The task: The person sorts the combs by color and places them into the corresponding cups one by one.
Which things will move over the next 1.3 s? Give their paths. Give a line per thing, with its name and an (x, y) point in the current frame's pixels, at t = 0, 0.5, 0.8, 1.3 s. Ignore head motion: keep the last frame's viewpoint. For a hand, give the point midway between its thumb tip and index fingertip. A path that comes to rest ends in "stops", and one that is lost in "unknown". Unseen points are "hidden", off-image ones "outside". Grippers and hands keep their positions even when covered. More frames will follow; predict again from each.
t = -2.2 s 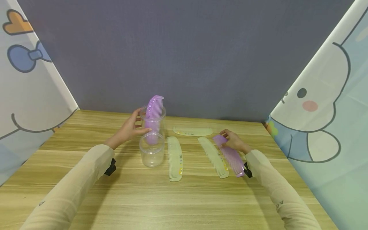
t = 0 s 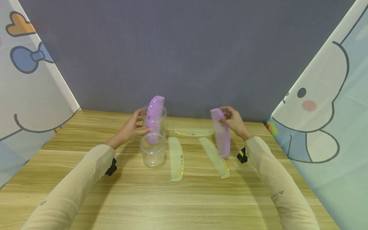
purple comb: (222, 133) (210, 127) (203, 123) (194, 114)
right hand: (220, 115) (209, 109) (203, 107) (197, 98)

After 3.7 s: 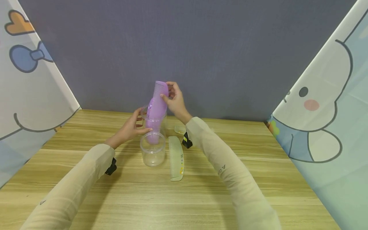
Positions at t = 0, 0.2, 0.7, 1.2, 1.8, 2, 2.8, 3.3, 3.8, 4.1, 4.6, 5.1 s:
purple comb: (159, 103) (158, 107) (157, 114) stops
left hand: (145, 118) (144, 119) (144, 119) (145, 119) (144, 119) (144, 118) (144, 118) (139, 119) (136, 128) (138, 134) (142, 142) (145, 145)
right hand: (160, 88) (159, 92) (157, 98) (158, 98) (159, 100) (160, 100) (161, 102) (165, 104) (173, 116) (175, 125) (173, 139) (172, 143)

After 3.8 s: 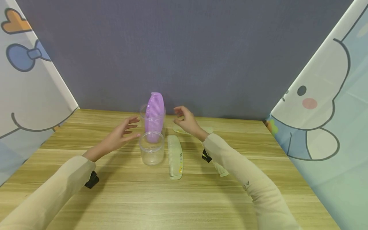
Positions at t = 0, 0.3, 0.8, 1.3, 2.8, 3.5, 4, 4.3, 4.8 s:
pale yellow comb: (175, 157) (175, 157) (175, 157) (175, 157) (176, 156) (177, 153) (177, 149) (177, 143) (178, 129)
left hand: (135, 127) (137, 133) (141, 142) (144, 144) stops
right hand: (172, 115) (174, 124) (172, 138) (171, 142) (171, 140) (175, 134) (176, 127) (176, 122) (181, 107)

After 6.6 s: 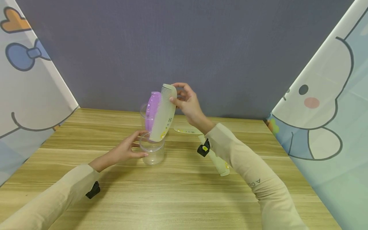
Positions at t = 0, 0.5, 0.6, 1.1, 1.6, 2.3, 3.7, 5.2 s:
pale yellow comb: (164, 113) (158, 125) (157, 128) (155, 135) stops
right hand: (169, 91) (159, 105) (158, 107) (156, 116) (155, 118) (157, 118) (176, 122) (188, 125)

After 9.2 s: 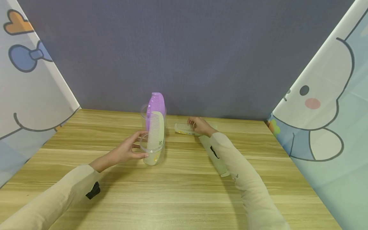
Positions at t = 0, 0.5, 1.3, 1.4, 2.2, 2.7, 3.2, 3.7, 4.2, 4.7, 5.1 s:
pale yellow comb: (194, 129) (194, 128) (194, 123) (194, 122) (191, 119) (187, 121) (185, 117) (183, 110) (174, 108) (167, 111) (162, 115)
right hand: (192, 127) (193, 126) (191, 119) (191, 118) (188, 113) (185, 115) (186, 110) (184, 104) (176, 103) (167, 103) (163, 107)

